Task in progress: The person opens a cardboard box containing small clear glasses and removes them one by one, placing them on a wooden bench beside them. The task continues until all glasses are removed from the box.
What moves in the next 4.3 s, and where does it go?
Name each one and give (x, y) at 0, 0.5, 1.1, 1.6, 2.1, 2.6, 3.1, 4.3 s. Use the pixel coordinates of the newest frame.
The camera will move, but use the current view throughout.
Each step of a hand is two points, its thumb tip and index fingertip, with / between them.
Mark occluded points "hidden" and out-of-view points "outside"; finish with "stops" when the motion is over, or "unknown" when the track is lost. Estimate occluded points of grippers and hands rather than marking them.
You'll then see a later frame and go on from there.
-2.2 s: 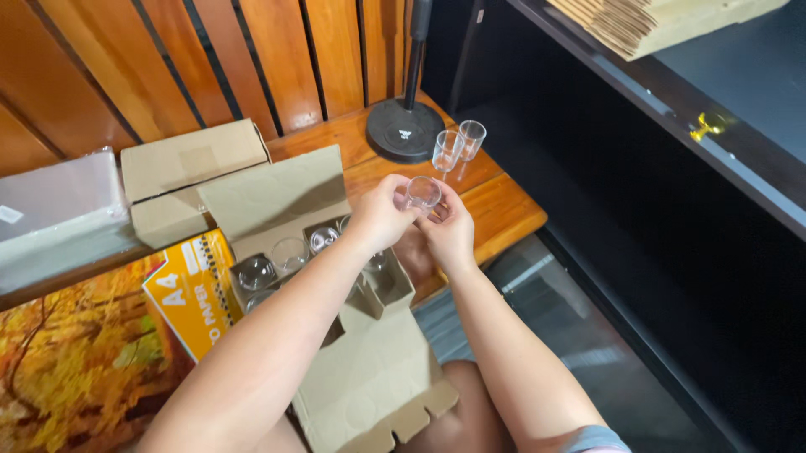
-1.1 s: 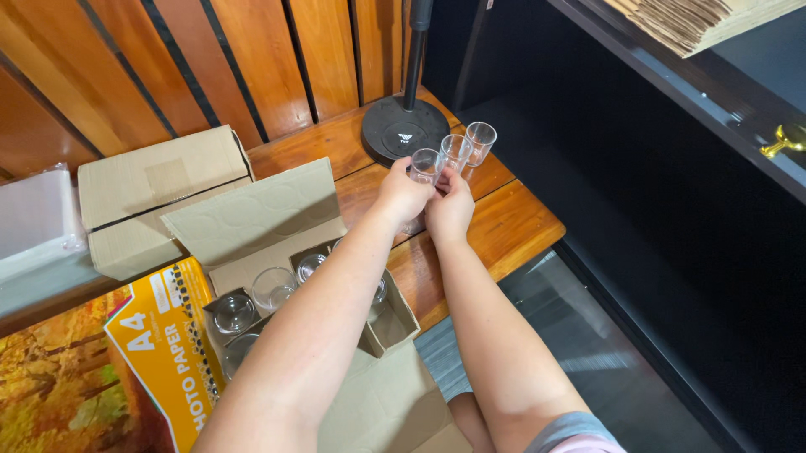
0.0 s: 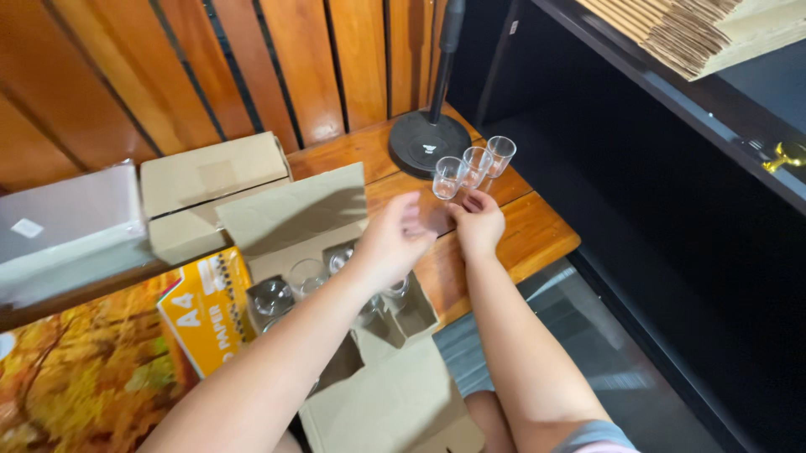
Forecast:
left hand: (434, 234)/(416, 197) (272, 370)/(262, 345) (286, 394)/(274, 371) (288, 391)/(277, 361) stops
right hand: (449, 206)/(471, 192) (418, 285)/(425, 269) (307, 394)/(292, 373) (304, 395)/(298, 361) (304, 396)/(298, 360) (306, 396)/(301, 357) (304, 394)/(302, 352) (291, 411)/(301, 357)

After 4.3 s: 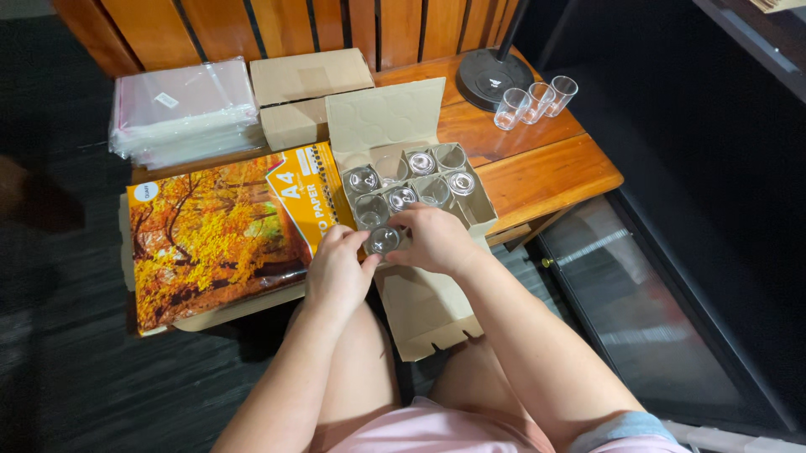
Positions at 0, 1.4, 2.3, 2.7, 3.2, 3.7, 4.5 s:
clear shot glass: (384, 240) (443, 206) (499, 144) (500, 117) (492, 109) (490, 109) (486, 114)
left hand: (375, 258)/(367, 235) (420, 209)/(435, 217) (509, 164)/(489, 133) (502, 134)/(490, 113) (497, 120)/(485, 110) (498, 121)/(481, 114) (463, 142)/(454, 120)
right hand: (385, 263)/(391, 228) (436, 227)/(468, 173) (486, 168)/(517, 135) (491, 135)/(514, 109) (483, 125)/(504, 114) (486, 123)/(502, 114) (489, 152)/(499, 143)

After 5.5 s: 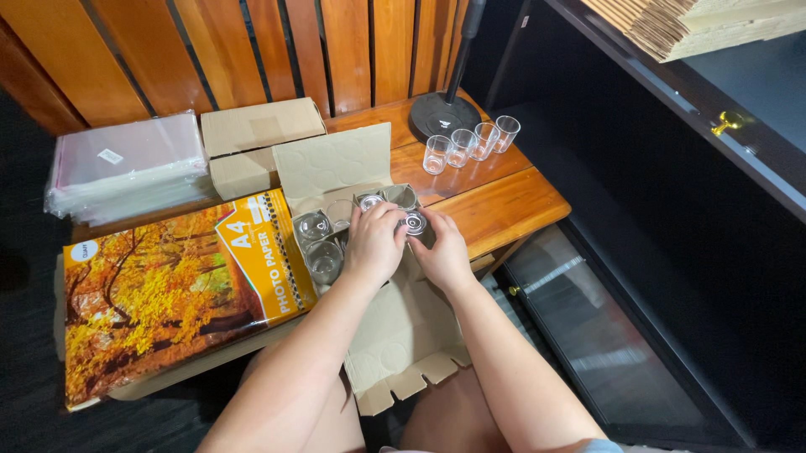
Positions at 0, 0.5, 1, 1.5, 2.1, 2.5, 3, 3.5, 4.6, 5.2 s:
clear shot glass: (413, 223) (413, 224) (413, 224) (414, 225) (414, 224) (414, 224) (414, 224) (417, 221) (515, 198) (531, 172)
left hand: (406, 229)/(405, 216) (407, 229)/(402, 215) (408, 230)/(403, 215) (408, 231)/(403, 214) (409, 230)/(402, 214) (408, 231)/(403, 215) (409, 231)/(403, 215) (407, 224)/(406, 210) (524, 198)/(504, 199) (520, 188)/(521, 170)
right hand: (411, 241)/(420, 208) (410, 242)/(420, 208) (410, 243)/(420, 209) (410, 244)/(420, 209) (410, 243)/(420, 208) (409, 242)/(420, 208) (410, 242)/(417, 208) (413, 239)/(424, 210) (505, 213)/(533, 189) (512, 186)/(534, 170)

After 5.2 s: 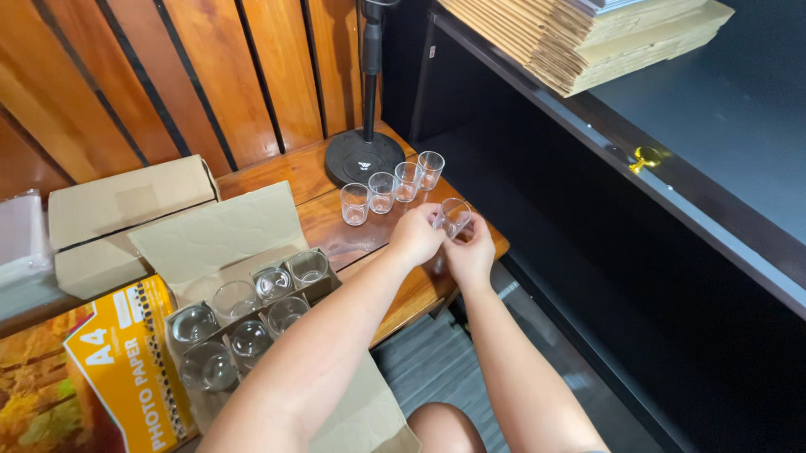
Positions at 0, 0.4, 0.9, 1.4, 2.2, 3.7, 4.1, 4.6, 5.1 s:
clear shot glass: (453, 218) (447, 194) (449, 189) stops
left hand: (446, 234)/(446, 213) (441, 208)/(436, 200) (448, 202)/(440, 193) (450, 213)/(438, 194) (264, 309)/(269, 290) (266, 325)/(261, 309) stops
right hand: (436, 234)/(459, 213) (432, 207)/(453, 191) (435, 202)/(458, 185) (434, 202)/(463, 185) (316, 309)/(322, 285) (293, 340)/(297, 293) stops

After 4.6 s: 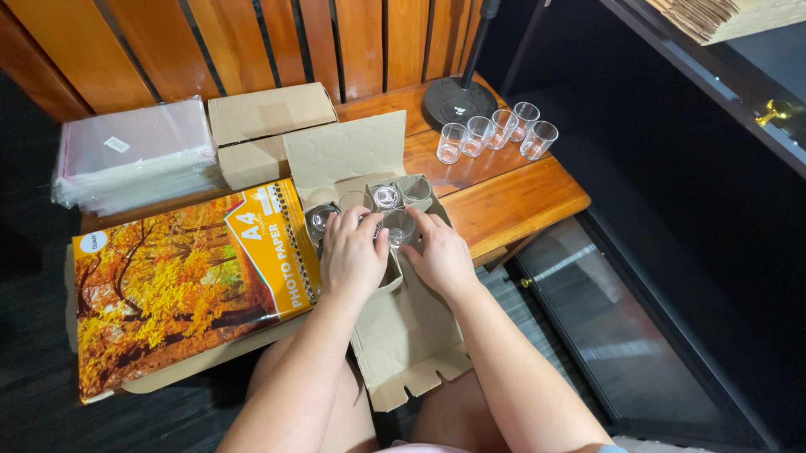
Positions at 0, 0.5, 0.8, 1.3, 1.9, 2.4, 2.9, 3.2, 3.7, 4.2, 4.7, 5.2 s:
clear shot glass: (398, 229) (398, 229) (398, 229) (398, 229) (400, 230) (400, 231) (399, 231) (401, 228) (444, 202) (506, 175) (516, 162) (517, 142)
left hand: (386, 231)/(381, 219) (386, 230)/(382, 220) (386, 230)/(381, 219) (386, 231)/(382, 219) (387, 231)/(383, 219) (386, 231)/(383, 221) (385, 231)/(382, 220) (379, 227)/(386, 217) (422, 203)/(436, 180) (492, 184)/(497, 160) (508, 173)/(502, 161) (518, 161)/(506, 148)
right hand: (404, 252)/(408, 210) (402, 251)/(407, 209) (402, 251)/(406, 207) (402, 252)/(406, 210) (403, 252)/(410, 213) (402, 254)/(412, 217) (402, 254)/(412, 219) (399, 251)/(417, 219) (432, 223)/(459, 189) (495, 186)/(528, 168) (508, 169)/(536, 155) (508, 151)/(537, 139)

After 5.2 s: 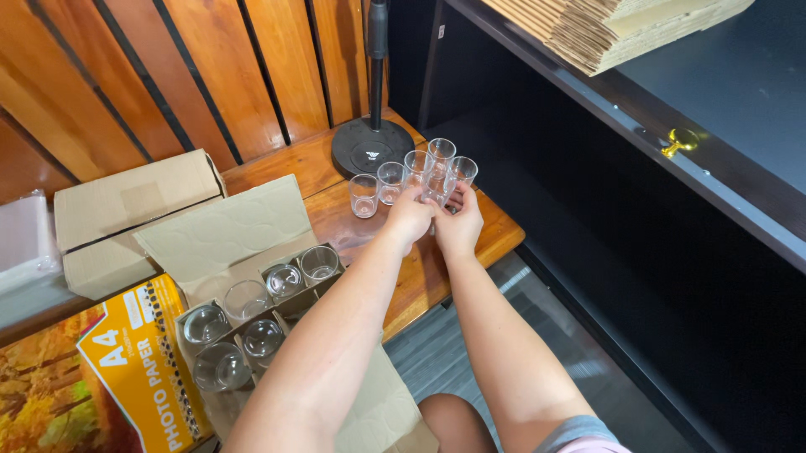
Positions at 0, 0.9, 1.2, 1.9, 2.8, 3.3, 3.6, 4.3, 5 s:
left hand: (440, 206)/(427, 190) (441, 212)/(439, 201) (339, 248)/(347, 219) (233, 364)/(234, 342) (240, 363)/(233, 338) stops
right hand: (425, 199)/(454, 182) (426, 198)/(455, 186) (428, 208)/(448, 201) (263, 374)/(264, 330) (268, 366)/(273, 320) stops

